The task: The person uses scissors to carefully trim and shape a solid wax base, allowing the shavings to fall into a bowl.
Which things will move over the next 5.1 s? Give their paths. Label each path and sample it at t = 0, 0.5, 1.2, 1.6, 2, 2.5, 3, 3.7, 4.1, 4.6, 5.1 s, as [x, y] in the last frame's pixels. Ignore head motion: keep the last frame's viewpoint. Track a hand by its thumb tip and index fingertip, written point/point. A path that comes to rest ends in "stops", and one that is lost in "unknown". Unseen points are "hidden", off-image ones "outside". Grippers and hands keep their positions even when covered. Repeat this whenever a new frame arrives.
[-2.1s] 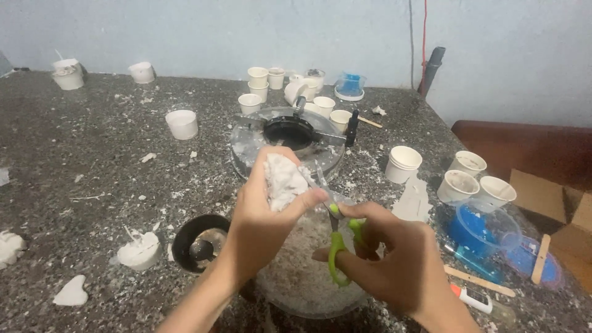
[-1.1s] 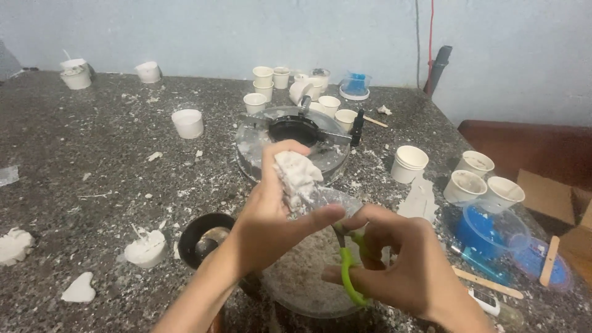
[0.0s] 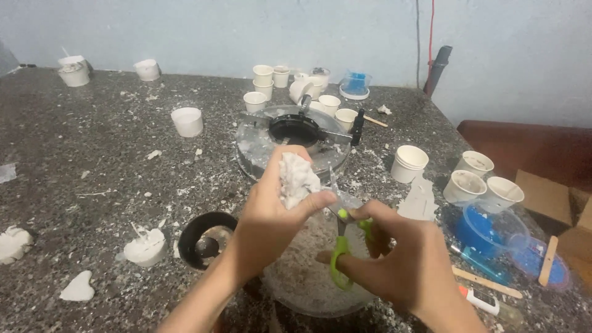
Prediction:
white lumpy wax piece: [297, 179] [290, 174] [299, 174] [305, 184] [298, 184] [301, 180] [305, 180] [307, 186] [299, 181] [305, 179] [308, 191]
green-handled scissors: [344, 229] [346, 225] [350, 241] [357, 247] [353, 237] [352, 237] [360, 250] [359, 241] [352, 230] [360, 248] [357, 249]
left hand: [330, 196]/[316, 180] [332, 190]/[305, 168] [339, 207]/[280, 141] [337, 217]/[322, 175] [335, 202]/[318, 183] [338, 205]/[318, 166] [339, 219]/[320, 164] [336, 205]/[327, 181] [336, 195]/[318, 181] [346, 224]/[320, 166] [343, 222]/[328, 185]
right hand: [328, 258]/[342, 229] [328, 256]/[348, 227] [330, 274]/[349, 255] [338, 274]/[350, 259] [333, 267]/[352, 246] [330, 269]/[350, 245] [346, 277]/[355, 263] [342, 270]/[355, 250] [333, 261]/[354, 240] [343, 277]/[353, 261] [348, 263]/[351, 269]

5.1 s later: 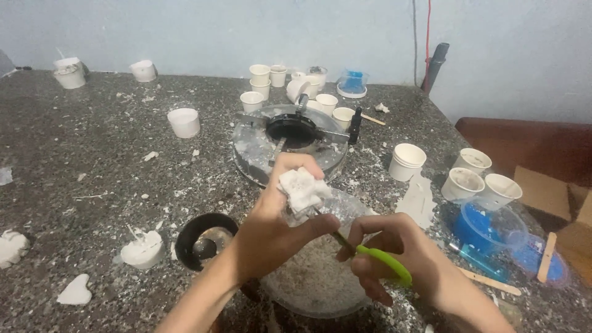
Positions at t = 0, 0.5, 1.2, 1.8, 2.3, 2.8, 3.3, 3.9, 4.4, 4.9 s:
white lumpy wax piece: [303, 191] [296, 181] [279, 170] [279, 167] [287, 164] [284, 170] [295, 173] [299, 173] [298, 178] [285, 181]
green-handled scissors: [353, 248] [354, 236] [345, 213] [348, 203] [345, 207] [343, 207] [346, 213] [340, 225] [343, 232] [356, 229]
left hand: [339, 222]/[323, 185] [338, 209]/[316, 182] [327, 187]/[300, 166] [261, 154]/[290, 152] [278, 153]/[293, 134] [270, 150]/[304, 149] [290, 162]/[314, 160] [288, 165]/[305, 196] [287, 162]/[315, 165] [270, 155]/[311, 175]
right hand: [344, 262]/[348, 269] [335, 265]/[353, 244] [356, 242]/[341, 201] [361, 228]/[349, 183] [354, 235]/[352, 196] [356, 234]/[352, 199] [356, 242]/[353, 199] [349, 255]/[342, 212] [353, 264]/[341, 223] [356, 260]/[348, 221]

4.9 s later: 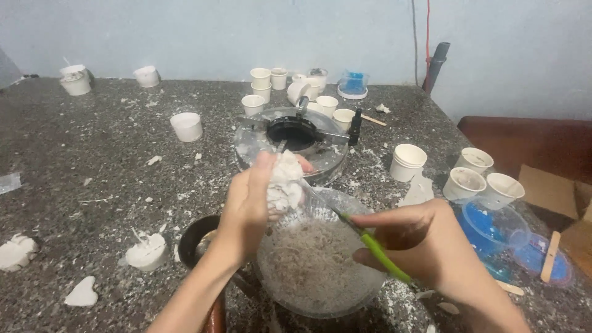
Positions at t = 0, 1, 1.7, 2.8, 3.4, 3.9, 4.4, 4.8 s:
white lumpy wax piece: [286, 182] [288, 192] [279, 186] [283, 185] [276, 183] [283, 187] [296, 192] [291, 187]
green-handled scissors: [357, 229] [352, 236] [358, 223] [332, 241] [348, 228] [346, 238] [337, 240] [339, 243]
left hand: [270, 158]/[312, 177] [286, 164]/[311, 196] [265, 157]/[305, 181] [275, 163]/[284, 205] [263, 156]/[300, 181] [274, 157]/[309, 185] [297, 174]/[284, 213] [284, 169]/[292, 209]
right hand: [357, 260]/[350, 222] [369, 262]/[345, 229] [365, 235]/[348, 230] [328, 275]/[323, 234] [352, 244]/[335, 237] [341, 271]/[337, 231] [340, 269]/[329, 226] [339, 275]/[331, 230]

